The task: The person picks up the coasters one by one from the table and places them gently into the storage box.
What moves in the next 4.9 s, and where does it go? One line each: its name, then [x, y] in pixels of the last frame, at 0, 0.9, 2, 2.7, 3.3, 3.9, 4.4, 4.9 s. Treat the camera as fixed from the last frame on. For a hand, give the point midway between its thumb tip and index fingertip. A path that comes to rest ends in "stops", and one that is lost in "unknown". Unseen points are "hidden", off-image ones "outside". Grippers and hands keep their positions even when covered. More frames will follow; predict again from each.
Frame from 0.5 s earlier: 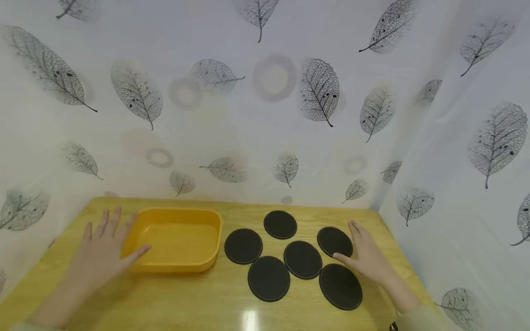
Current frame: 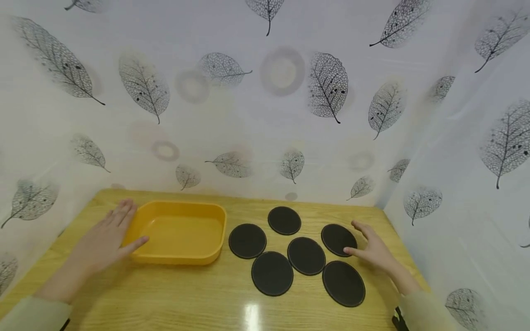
round black coaster: [339, 240] [339, 239] [331, 224] [258, 207] [197, 225] [197, 236] stops
right hand: [348, 236] [339, 240] [332, 225] [259, 206] [200, 222] [194, 232] [200, 224] [258, 215]

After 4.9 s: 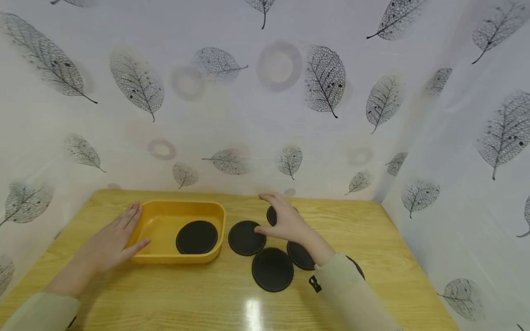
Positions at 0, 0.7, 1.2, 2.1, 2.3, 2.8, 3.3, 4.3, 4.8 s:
round black coaster: [344, 277] [344, 277] [344, 277] [344, 275] [343, 274] [346, 259] [287, 223] [193, 226] [196, 234]
right hand: [256, 212] [337, 243] [346, 265] [342, 274] [342, 275] [344, 258] [289, 222] [194, 223] [193, 229]

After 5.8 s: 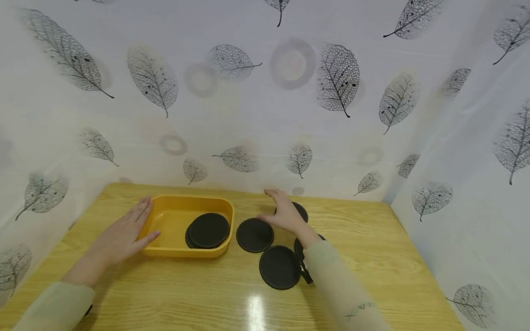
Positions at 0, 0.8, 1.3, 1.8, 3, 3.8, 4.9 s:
round black coaster: [291, 215] [291, 215] [291, 216] [290, 215] [260, 206] [199, 227] [204, 233]
right hand: [260, 203] [293, 212] [294, 216] [292, 215] [263, 205] [203, 222] [212, 218]

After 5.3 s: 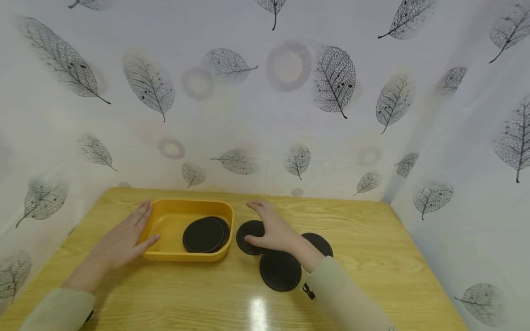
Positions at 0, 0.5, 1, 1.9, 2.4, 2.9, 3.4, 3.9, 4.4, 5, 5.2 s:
round black coaster: [314, 251] [314, 251] [314, 251] [314, 251] [313, 251] [305, 236] [253, 215] [211, 223] [205, 232] [208, 235] [208, 235]
right hand: [246, 220] [290, 228] [312, 241] [313, 252] [313, 250] [305, 234] [255, 213] [213, 221] [204, 229] [209, 221] [221, 214]

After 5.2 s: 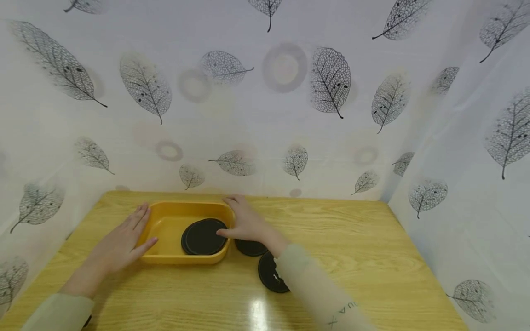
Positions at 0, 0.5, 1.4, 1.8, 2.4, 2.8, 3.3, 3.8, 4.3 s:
round black coaster: [253, 239] [253, 239] [253, 238] [253, 238] [253, 236] [256, 215] [219, 214] [196, 231] [198, 238]
right hand: [219, 215] [247, 221] [253, 237] [252, 237] [254, 233] [257, 215] [222, 213] [197, 229] [195, 232]

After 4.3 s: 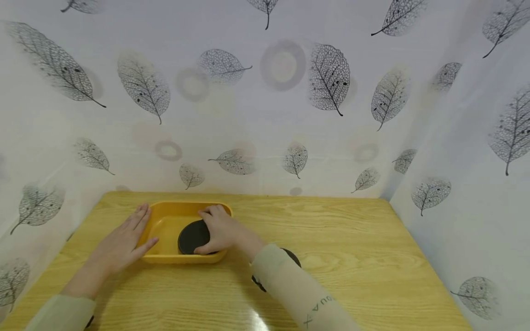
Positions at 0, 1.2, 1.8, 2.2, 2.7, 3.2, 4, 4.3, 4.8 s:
round black coaster: [281, 269] [281, 269] [280, 270] [279, 271] [279, 272] [274, 264] [217, 222] [202, 223] [200, 231]
right hand: [195, 231] [269, 251] [280, 268] [278, 270] [277, 270] [273, 262] [218, 221] [204, 221] [197, 228]

